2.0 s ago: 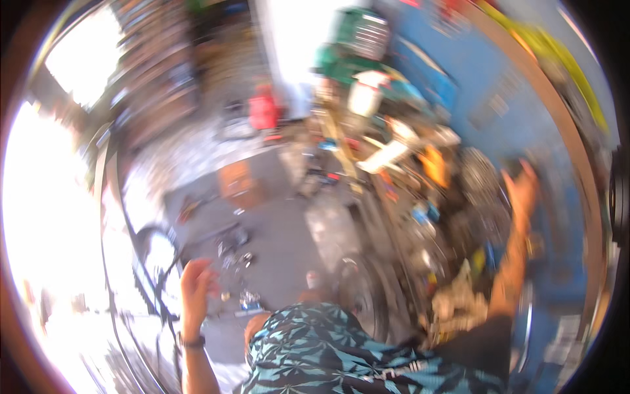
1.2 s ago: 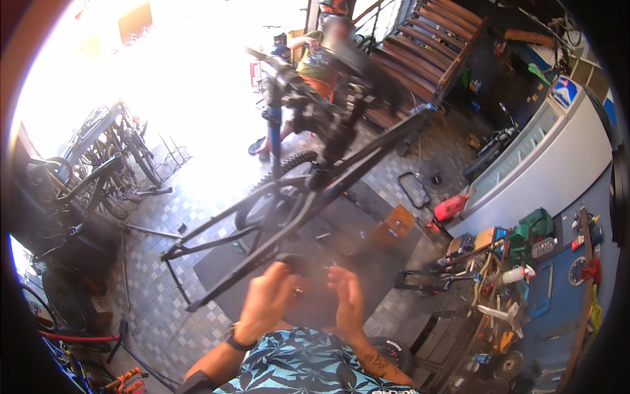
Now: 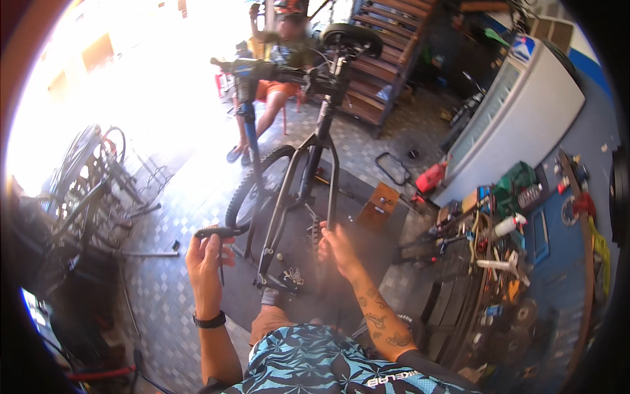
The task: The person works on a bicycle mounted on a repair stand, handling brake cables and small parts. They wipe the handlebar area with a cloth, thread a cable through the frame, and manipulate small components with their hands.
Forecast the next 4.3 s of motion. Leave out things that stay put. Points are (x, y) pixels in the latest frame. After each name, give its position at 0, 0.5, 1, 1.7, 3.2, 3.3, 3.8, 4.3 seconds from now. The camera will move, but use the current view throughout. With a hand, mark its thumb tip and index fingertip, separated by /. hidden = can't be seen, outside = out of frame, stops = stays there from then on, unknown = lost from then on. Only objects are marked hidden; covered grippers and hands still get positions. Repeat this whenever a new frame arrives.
black T-handle hex key: (216, 233) (298, 123) (309, 118) (311, 114) (313, 116) (317, 115) (309, 117) (286, 109)
left hand: (214, 235)/(218, 228) (300, 123)/(299, 119) (308, 116)/(310, 114) (309, 115)/(314, 111) (310, 117)/(311, 118) (316, 113)/(312, 116) (309, 122)/(315, 111) (284, 117)/(284, 105)
right hand: (324, 231)/(322, 227) (334, 240)/(333, 235) (332, 240)/(328, 237) (325, 216)/(336, 212) (326, 213)/(332, 208) (327, 215)/(332, 210) stops

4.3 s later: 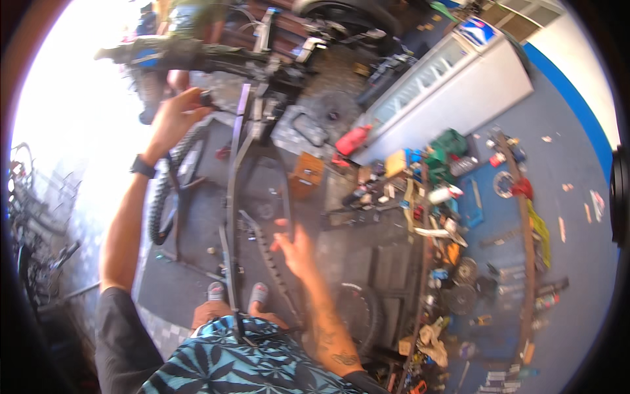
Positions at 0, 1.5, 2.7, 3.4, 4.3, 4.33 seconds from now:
black T-handle hex key: (206, 99) (212, 100) (226, 102) (218, 99) outside outside
black bicycle frame: (256, 150) (236, 161) (237, 152) (248, 168) (271, 233) (268, 227)
left hand: (204, 112)/(203, 93) (207, 98)/(210, 80) (223, 91)/(232, 96) (219, 109)/(222, 97) outside/(119, 382) outside/(127, 383)
right hand: (277, 236)/(279, 223) (281, 234)/(281, 224) (284, 231)/(285, 224) (281, 227)/(279, 223) (200, 257)/(197, 261) (196, 260)/(195, 262)

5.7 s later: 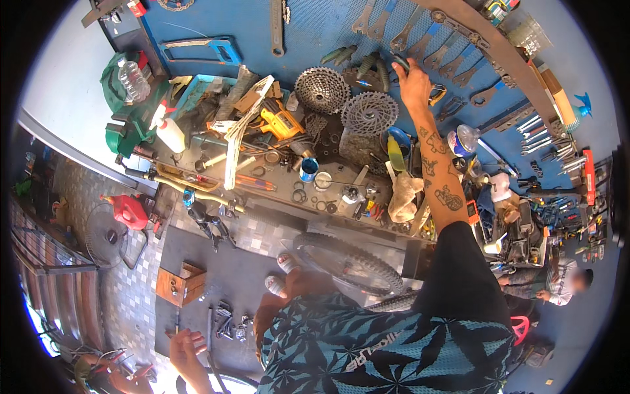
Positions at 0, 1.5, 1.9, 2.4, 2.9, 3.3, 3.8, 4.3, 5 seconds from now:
black and yellow hose cutter: hidden (537, 192) (525, 175) (533, 218) (392, 345) (267, 356) (176, 298) (164, 285) (164, 285)
left hand: (184, 336)/(189, 333) (371, 321)/(365, 311) (436, 345)/(433, 339) (444, 352)/(435, 349) (374, 331)/(375, 326) (254, 343)/(264, 337) (177, 302)/(183, 301) (178, 290)/(181, 293) (196, 336)/(199, 341)
right hand: (394, 65)/(406, 64) (515, 222)/(516, 220) (512, 176)/(515, 176) (521, 215)/(522, 211) (386, 355)/(379, 343) (342, 338)/(340, 329) (246, 268)/(246, 263) (217, 266)/(220, 262) (318, 249)/(322, 250)

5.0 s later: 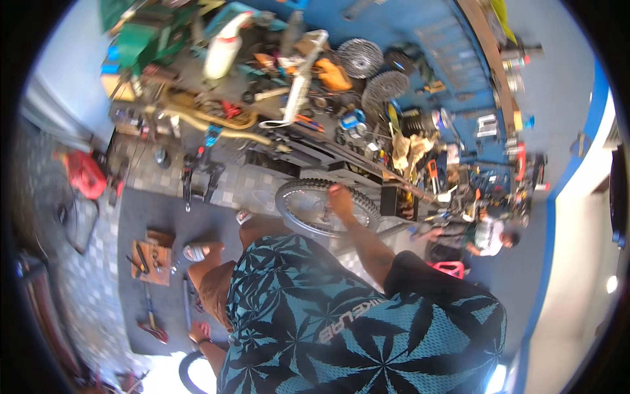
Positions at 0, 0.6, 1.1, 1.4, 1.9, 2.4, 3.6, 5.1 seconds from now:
beige rag: (409, 150) (419, 146) (299, 160) (233, 301) (185, 356) (178, 370) outside (166, 384)
black brake hose: (131, 392) (131, 392) (131, 392) (131, 392) (127, 387) outside hidden hidden
left hand: (190, 317)/(196, 322) (199, 278)/(198, 278) (328, 186)/(308, 183) (233, 320)/(229, 318) (185, 364)/(184, 372) (177, 389)/(176, 380) outside (168, 392)/(162, 387)
right hand: (330, 192)/(332, 192) (426, 146)/(427, 148) (308, 181)/(297, 165) (206, 276)/(193, 263) (139, 365)/(131, 356) outside outside (136, 391)/outside

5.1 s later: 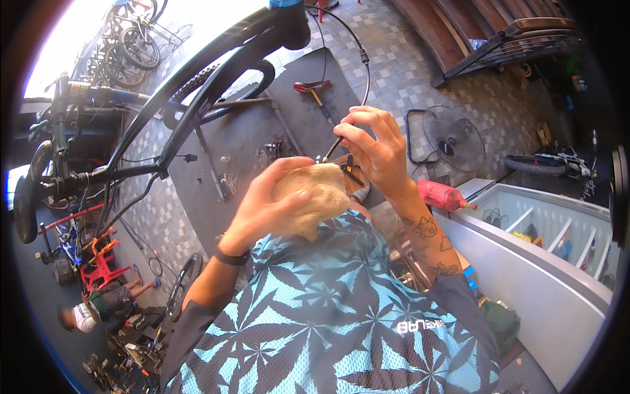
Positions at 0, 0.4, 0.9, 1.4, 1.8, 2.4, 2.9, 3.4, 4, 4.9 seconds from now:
black and yellow hose cutter: (350, 169) (350, 169) (350, 169) (350, 169) (350, 169) (350, 169) (350, 169) (350, 169) (335, 166) (275, 154)
beige rag: (310, 197) (267, 176) (403, 97) (420, 99) (412, 101) (139, 82) (168, 114) (153, 121) stops
black brake hose: (367, 79) (360, 70) (331, 34) (334, 26) (329, 28) (328, 72) (365, 86) (390, 86) (362, 83) (317, 57)
left hand: (305, 189)/(310, 174) (258, 161)/(271, 153) (378, 132)/(379, 112) (405, 118)/(397, 102) (407, 122)/(394, 104) (116, 107)/(120, 89) (157, 90)/(155, 81) (293, 170)/(297, 165) (360, 166)/(359, 169) (309, 166)/(294, 144)
right hand: (341, 142)/(339, 130) (345, 134)/(345, 122) (374, 123)/(369, 106) (393, 119)/(386, 111) (398, 121)/(391, 116) (408, 111)/(392, 113) (434, 120)/(415, 113) (348, 143)/(352, 134) (342, 121)/(348, 122) (298, 125)/(300, 121)

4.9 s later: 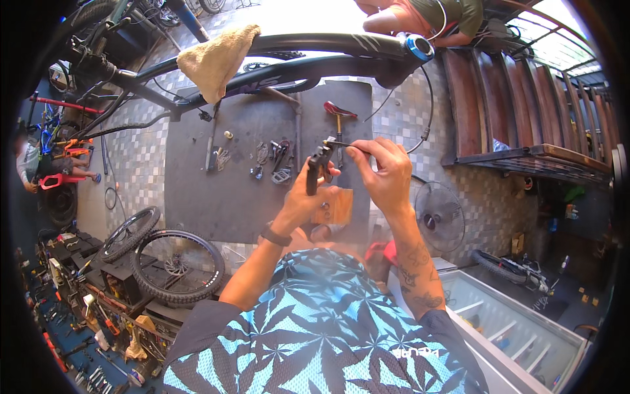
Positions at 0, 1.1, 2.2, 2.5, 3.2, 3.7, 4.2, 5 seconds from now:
black and yellow hose cutter: (319, 164) (327, 139) (340, 151) (334, 157) (342, 176) (364, 157) (398, 174) (367, 216)
black brake hose: (430, 118) (420, 120) (441, 129) (422, 126) (430, 130) (438, 125) (433, 121) (434, 152)
left hand: (335, 188)/(330, 161) (345, 145)/(325, 147) (361, 160)/(337, 156) (356, 157)/(333, 149) (350, 182)/(347, 164) (389, 130)/(387, 138) (425, 150)/(425, 164) (421, 191)/(423, 198)
right hand: (352, 149)/(356, 148) (348, 142)/(347, 144) (359, 157)/(370, 150) (357, 162)/(361, 161) (379, 180)/(386, 176) (399, 189)/(396, 177) (395, 202)/(400, 191) (429, 199)/(408, 196)

